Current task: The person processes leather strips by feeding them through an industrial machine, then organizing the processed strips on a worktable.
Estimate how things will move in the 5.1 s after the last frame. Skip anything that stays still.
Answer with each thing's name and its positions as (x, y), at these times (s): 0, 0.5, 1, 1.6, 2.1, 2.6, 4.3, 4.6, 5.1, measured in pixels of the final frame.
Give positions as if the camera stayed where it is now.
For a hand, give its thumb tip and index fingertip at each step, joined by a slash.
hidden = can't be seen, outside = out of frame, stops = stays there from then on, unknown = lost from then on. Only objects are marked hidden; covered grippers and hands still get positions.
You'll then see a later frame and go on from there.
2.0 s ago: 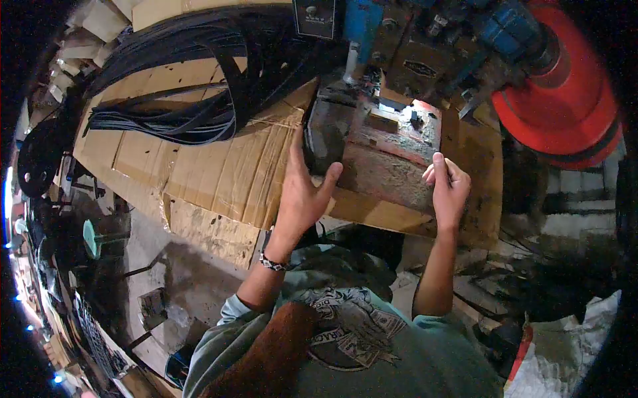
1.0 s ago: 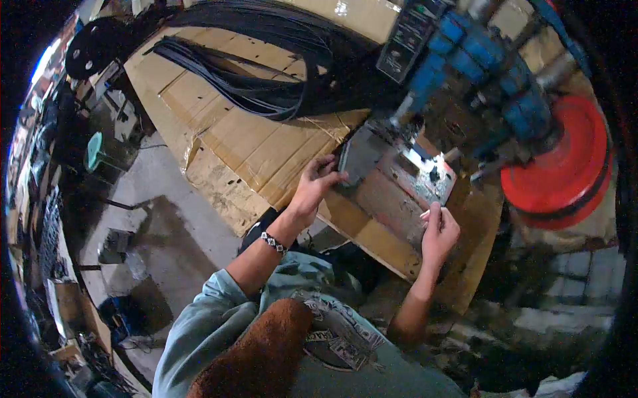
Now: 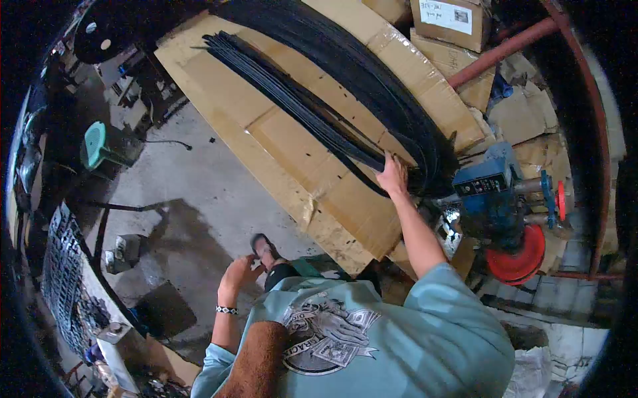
small bundle of black leather strips: (354, 151) (350, 150) (368, 159) (378, 48) outside (469, 30) hidden (348, 49) hidden
left hand: (259, 267)/(254, 260) (216, 276)/(211, 271) (329, 176)/(329, 182) (400, 32)/(407, 31) unknown
right hand: (377, 172)/(389, 147) (369, 174)/(383, 152) (378, 168)/(386, 154) (400, 80)/(427, 64) (395, 37)/(432, 41) (406, 38)/(429, 32) unknown

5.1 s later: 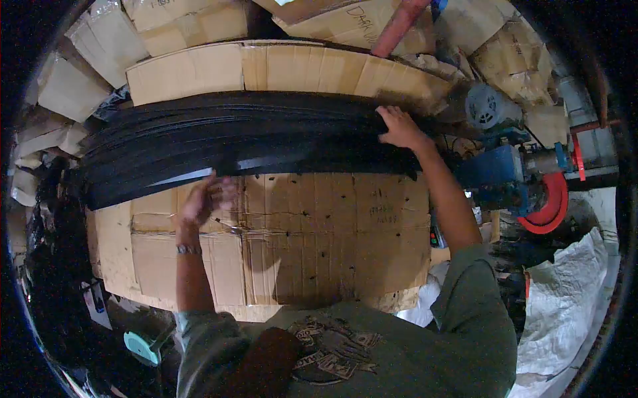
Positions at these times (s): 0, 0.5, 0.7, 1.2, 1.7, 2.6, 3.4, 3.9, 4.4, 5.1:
large stack of black leather strips: (264, 131) (264, 131) (264, 131) (257, 131) (200, 145) (232, 142) (234, 169) (235, 199) (199, 223) (221, 237)
left hand: (213, 173)/(229, 178) (311, 181)/(322, 176) (315, 172)/(327, 166) (308, 161)/(325, 155) (315, 158)/(331, 148) (310, 155)/(321, 147) (303, 222)/(311, 195) (291, 248)/(307, 233) (288, 307)/(285, 274) (273, 287)/(290, 274)
right hand: (379, 133)/(380, 107) (330, 96)/(348, 90) (329, 102)/(348, 85) (323, 103)/(343, 97) (334, 98)/(350, 99) (330, 108)/(343, 103) (328, 149)/(342, 144) (338, 182)/(344, 190) (330, 214)/(336, 211) (334, 249)/(337, 247)

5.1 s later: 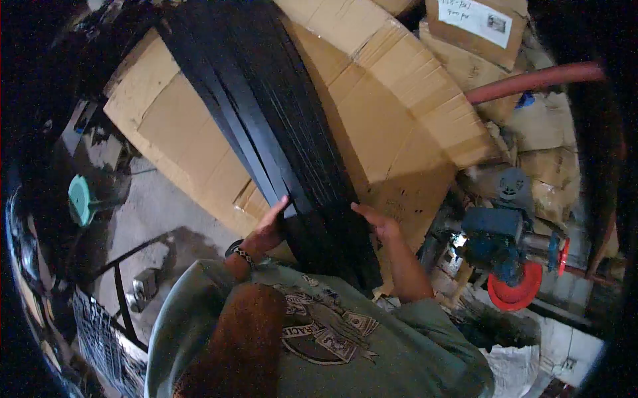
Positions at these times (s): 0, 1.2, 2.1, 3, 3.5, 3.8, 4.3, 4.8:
large stack of black leather strips: (271, 124) (274, 132) outside hidden hidden hidden hidden hidden
left hand: (286, 194)/(302, 198) (307, 221)/(309, 216) outside unknown
right hand: (350, 204)/(345, 210) (340, 215)/(329, 204) outside/(250, 368) unknown

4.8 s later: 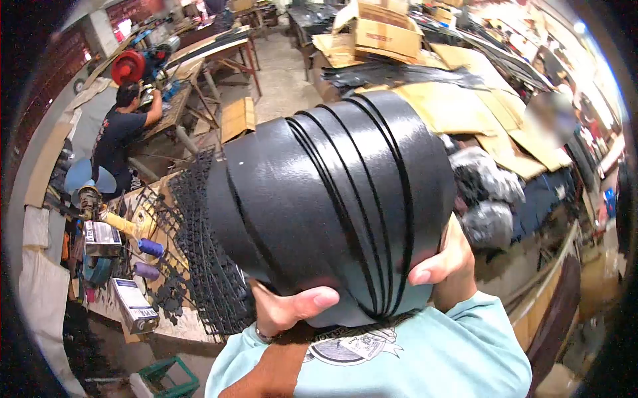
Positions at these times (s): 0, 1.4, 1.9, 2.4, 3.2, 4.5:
large stack of black leather strips: (334, 204) (277, 12) (279, 3) outside outside (418, 1)
left hand: (337, 298)/(319, 246) (270, 18)/(265, 23) (272, 7)/(269, 10) outside outside outside/(414, 1)
right hand: (414, 286)/(381, 190) (283, 9)/(281, 8) (282, 1)/outside outside outside outside

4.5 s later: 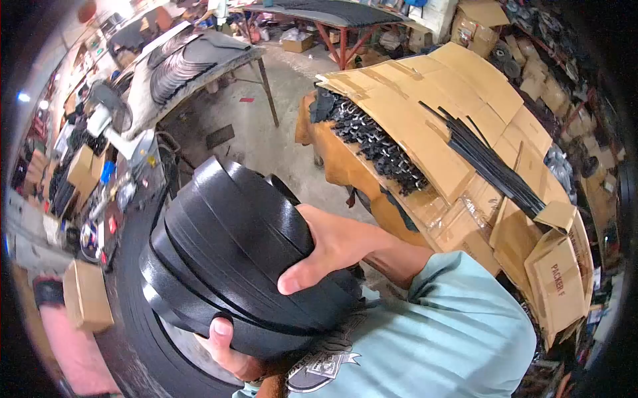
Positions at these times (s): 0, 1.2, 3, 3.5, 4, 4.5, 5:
large stack of black leather strips: (237, 254) (260, 50) hidden (474, 114) (465, 119) (488, 103) (451, 117)
single black leather strip: hidden hidden hidden (471, 40) (488, 58) (469, 30) (478, 49)
left hand: (208, 313)/(189, 283) (249, 19)/(253, 24) unknown
right hand: (284, 297)/(246, 250) (262, 16)/(268, 17) unknown

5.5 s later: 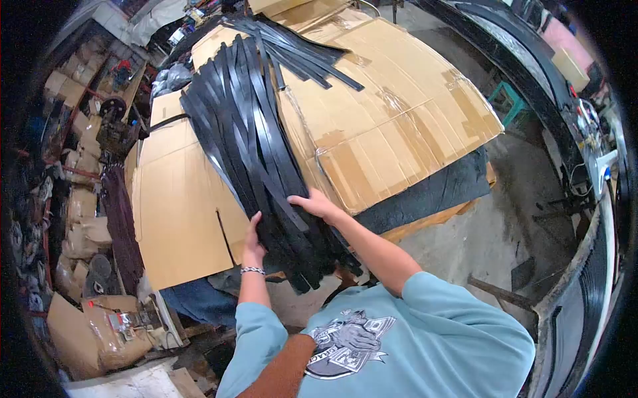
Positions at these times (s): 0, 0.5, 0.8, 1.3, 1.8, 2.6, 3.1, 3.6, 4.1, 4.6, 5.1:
large stack of black leather strips: (254, 149) (263, 158) (264, 153) (268, 152) (278, 153) (278, 143) stops
single black leather strip: (183, 117) (183, 118) (175, 127) (166, 135) (207, 173) (193, 132) (191, 120) (188, 116) (192, 138) (198, 130) hidden
left hand: (256, 213)/(268, 209) (256, 213)/(270, 212) (255, 213)/(266, 212) (244, 224)/(258, 221) (218, 185)/(214, 191) (197, 132)/(195, 137) (192, 121)/(193, 124) (192, 114)/(197, 117) (191, 117)/(194, 119) (188, 119)/(192, 119) (204, 188)/(214, 183)
right hand: (292, 197)/(299, 191) (304, 183)/(303, 197) (301, 186)/(302, 198) (302, 187)/(300, 199) (306, 186)/(307, 194) (329, 189)/(331, 200) (326, 194)/(334, 202) (330, 196)/(337, 206) (339, 200)/(348, 209) (325, 189)/(331, 201) (316, 182)/(321, 194)

